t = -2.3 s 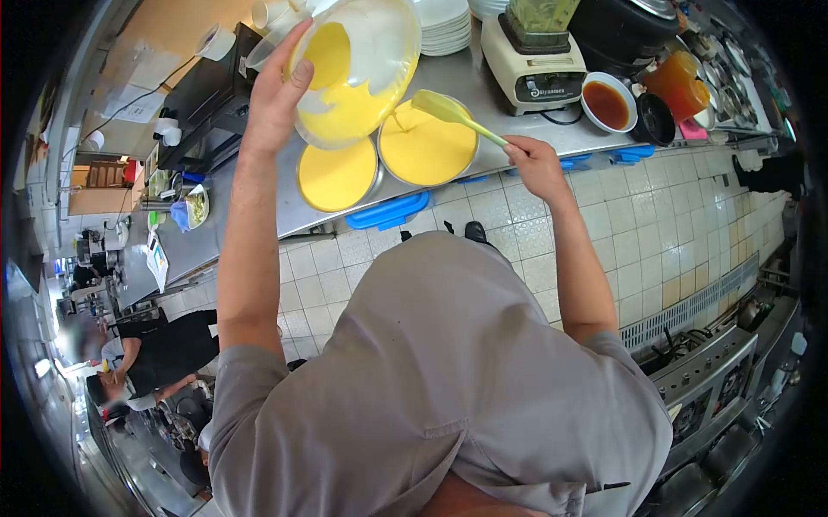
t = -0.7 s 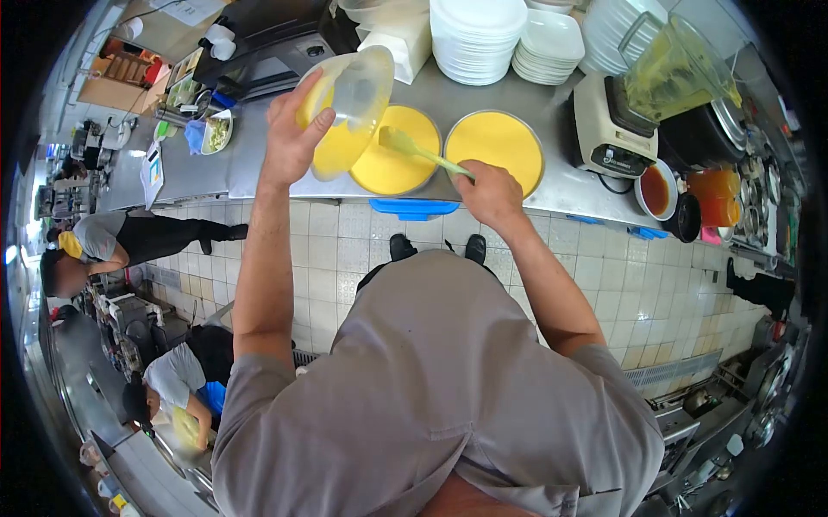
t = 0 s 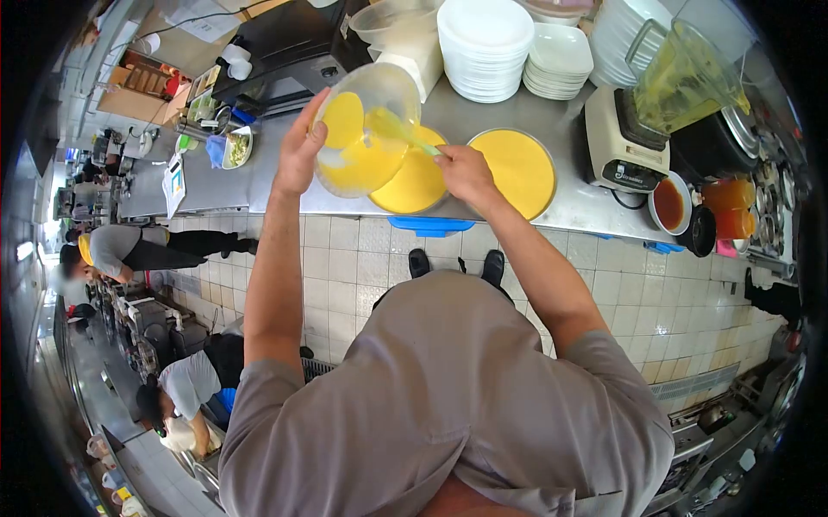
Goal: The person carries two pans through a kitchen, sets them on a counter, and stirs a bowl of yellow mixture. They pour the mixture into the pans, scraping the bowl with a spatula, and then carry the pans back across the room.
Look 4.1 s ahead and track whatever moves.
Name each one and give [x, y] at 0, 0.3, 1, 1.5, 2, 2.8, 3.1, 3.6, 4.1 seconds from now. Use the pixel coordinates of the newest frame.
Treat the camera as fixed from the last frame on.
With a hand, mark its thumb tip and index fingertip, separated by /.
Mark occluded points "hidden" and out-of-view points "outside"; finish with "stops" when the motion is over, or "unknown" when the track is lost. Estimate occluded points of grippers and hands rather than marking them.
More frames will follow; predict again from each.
light green spatula: [405, 134] [382, 127] [402, 154] [403, 143] [377, 133] [380, 99] [365, 110] [407, 104] [394, 92]
left hand: [325, 118]/[327, 90] [330, 110]/[336, 89] [329, 116]/[332, 91] [315, 113]/[325, 89] [319, 105]/[329, 84] [329, 109]/[336, 86] [330, 109]/[339, 85] [318, 115]/[329, 89] [284, 114]/[303, 95]
right hand: [438, 156]/[435, 149] [413, 138]/[397, 120] [446, 160]/[437, 155] [437, 153]/[432, 158] [430, 134]/[422, 129] [433, 108]/[425, 104] [418, 115]/[418, 116] [445, 127]/[438, 123] [434, 108]/[425, 98]

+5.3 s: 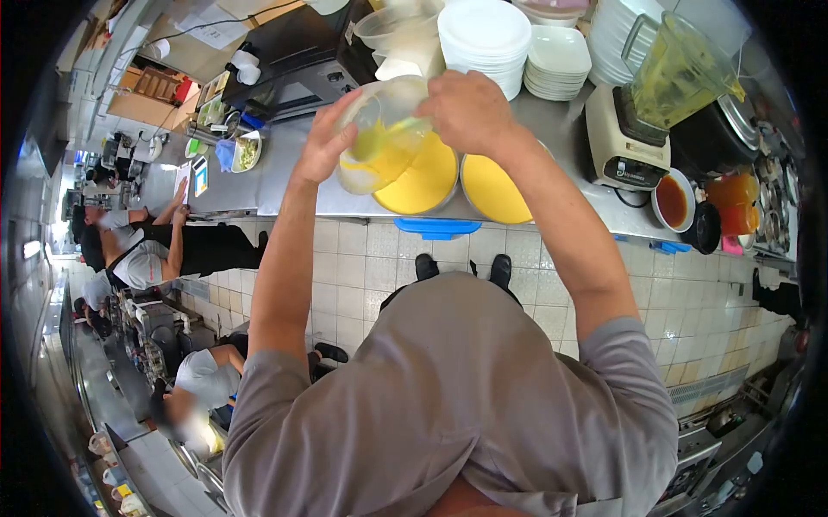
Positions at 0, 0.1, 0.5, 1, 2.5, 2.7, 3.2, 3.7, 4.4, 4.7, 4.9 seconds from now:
clear plastic mixing bowl: [380, 134] [384, 135] [392, 131] [396, 130] [368, 134] [362, 143] [356, 141] [369, 142] [366, 140] [372, 130] [374, 142]
light green spatula: [388, 132] [379, 142] [397, 139] [426, 100] [416, 178] [421, 158] [436, 188] [433, 182] [447, 190] [445, 196] [445, 178]
left hand: [359, 124]/[357, 90] [365, 123]/[364, 89] [379, 118]/[377, 84] [374, 117]/[369, 83] [332, 108]/[329, 97] [323, 109]/[327, 105] [350, 154]/[318, 130] [373, 156]/[338, 131] [340, 135]/[325, 121] [357, 135]/[331, 122] [354, 139]/[338, 117]
right hand: [437, 117]/[421, 116] [430, 125]/[416, 125] [427, 137]/[428, 138] [479, 115]/[474, 114] [460, 204]/[444, 187] [468, 183]/[453, 168] [470, 210]/[465, 197] [463, 207]/[458, 192] [481, 211]/[476, 202] [480, 218]/[476, 209] [475, 204]/[471, 194]

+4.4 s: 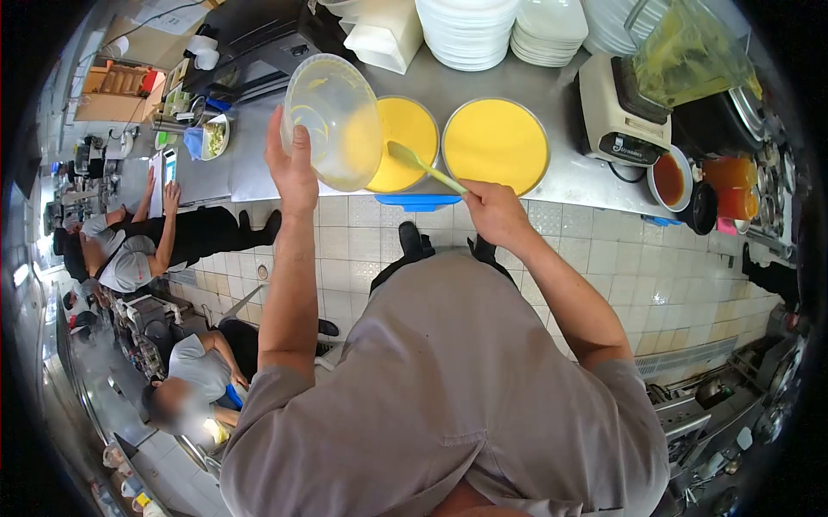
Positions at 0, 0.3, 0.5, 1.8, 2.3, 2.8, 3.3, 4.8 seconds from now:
clear plastic mixing bowl: [333, 121] [338, 109] [341, 123] [291, 143] [285, 151] [275, 129] [278, 124] [278, 123]
light green spatula: [427, 169] [425, 176] [424, 156] [398, 162] [378, 155] [411, 146] [374, 182] [390, 159]
left hand: [301, 121]/[285, 105] [321, 118]/[292, 104] [318, 123]/[299, 98] [229, 148]/[260, 129] [236, 145]/[258, 109] [228, 148]/[252, 135] [227, 157]/[251, 146] [228, 157]/[252, 146]
right hand: [465, 192]/[459, 181] [464, 199]/[460, 189] [458, 183]/[454, 172] [413, 201]/[419, 186] [395, 200]/[401, 185] [425, 185]/[432, 172] [399, 217]/[400, 201] [404, 192]/[410, 178]

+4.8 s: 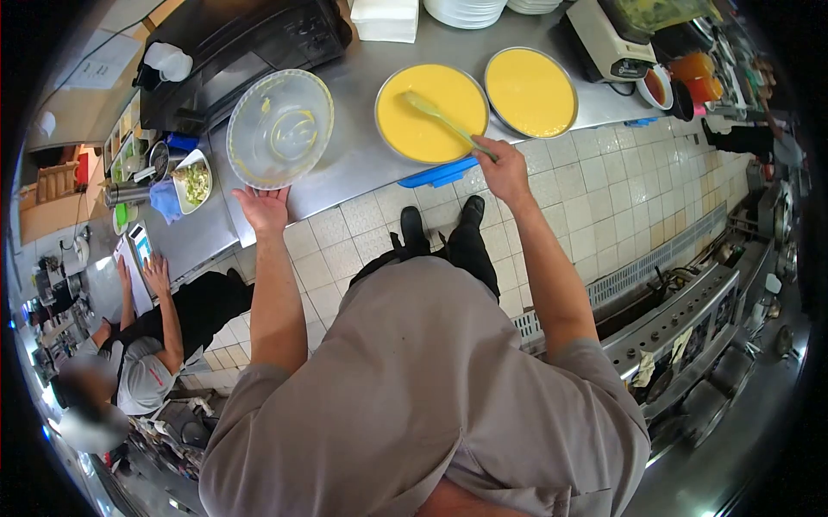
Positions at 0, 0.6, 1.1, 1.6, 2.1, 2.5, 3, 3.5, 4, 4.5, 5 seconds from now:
clear plastic mixing bowl: [279, 129] [280, 130] [277, 129] [285, 124] [300, 136] [301, 142] [303, 147] [299, 142] [313, 129] [490, 85] [704, 27]
light green spatula: [448, 123] [434, 148] [522, 115] [567, 86] [559, 123] [566, 112] [562, 125] [553, 119] [572, 110] [579, 99] [682, 50]
left hand: [229, 187]/[250, 169] [229, 185]/[251, 167] [232, 192]/[248, 177] [272, 178]/[274, 174] [306, 187]/[314, 186] [307, 194]/[311, 193] [302, 200]/[303, 193] [296, 201]/[294, 190] [300, 200]/[299, 183] [452, 144]/[451, 134] outside
right hand: [476, 151]/[476, 136] [465, 186]/[464, 173] [540, 164]/[540, 150] [589, 117]/[589, 103] [586, 147]/[583, 132] [593, 137]/[591, 123] [589, 149]/[586, 134] [580, 151]/[575, 140] [595, 142]/[590, 132] [613, 152]/[599, 125] [717, 210]/[718, 177]

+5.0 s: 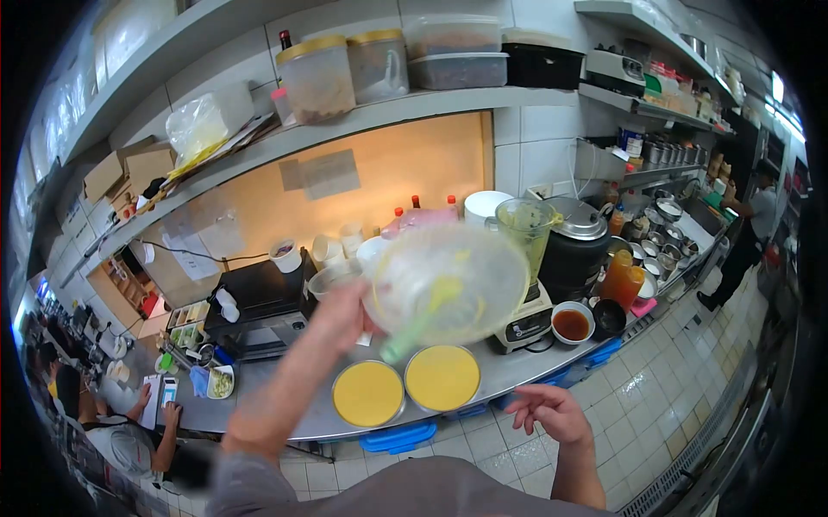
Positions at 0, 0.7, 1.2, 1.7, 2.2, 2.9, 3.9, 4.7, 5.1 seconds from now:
clear plastic mixing bowl: [446, 284] [532, 6] [528, 10] hidden hidden hidden hidden hidden hidden
light green spatula: [422, 319] outside hidden hidden hidden hidden hidden hidden hidden
smaller round metal pan: [367, 394] [367, 394] [367, 394] [367, 394] [367, 394] [369, 403] [378, 420] [580, 388] [668, 352]
larger round metal pan: [442, 377] [442, 377] [442, 377] [442, 377] [442, 377] [445, 384] [477, 399] [673, 383] [734, 364]
left hand: [366, 277]/[385, 277] outside outside [497, 109]/[485, 109] [358, 430]/[359, 433] [356, 427]/[358, 424] [346, 432]/[363, 424] [570, 385]/[580, 384] [671, 330]/[674, 339]
right hand: [529, 413]/[514, 388] [558, 430]/[555, 421] [613, 375]/[610, 370] [556, 376]/[547, 378] [476, 392]/[475, 395] [470, 400]/[473, 402] [501, 424]/[517, 397] [685, 411]/[693, 391] [738, 389]/[743, 382]

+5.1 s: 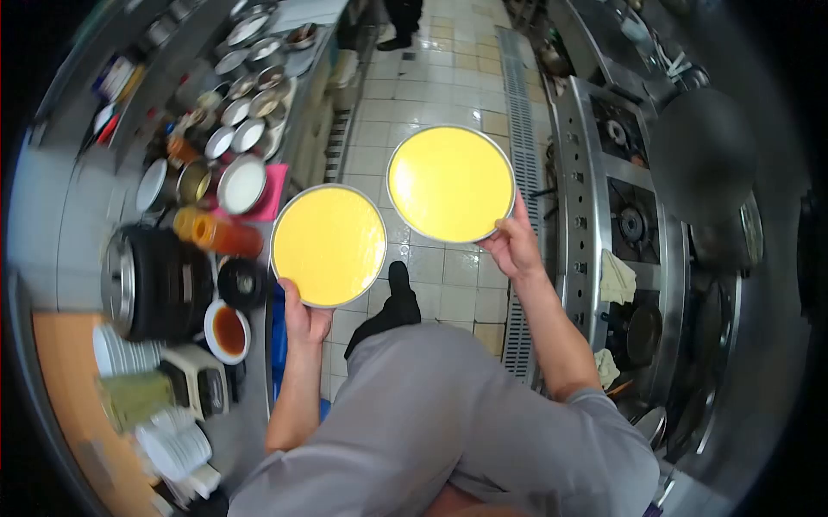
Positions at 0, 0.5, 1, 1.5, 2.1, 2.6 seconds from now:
smaller round metal pan: [329, 246] [413, 71] [466, 1] outside outside outside
larger round metal pan: [450, 184] [528, 56] outside outside outside outside
left hand: [279, 273]/[307, 251] [382, 48]/[406, 57] outside outside outside outside
right hand: [495, 216]/[503, 178] [550, 83]/[564, 79] [559, 8]/[568, 10] outside outside outside

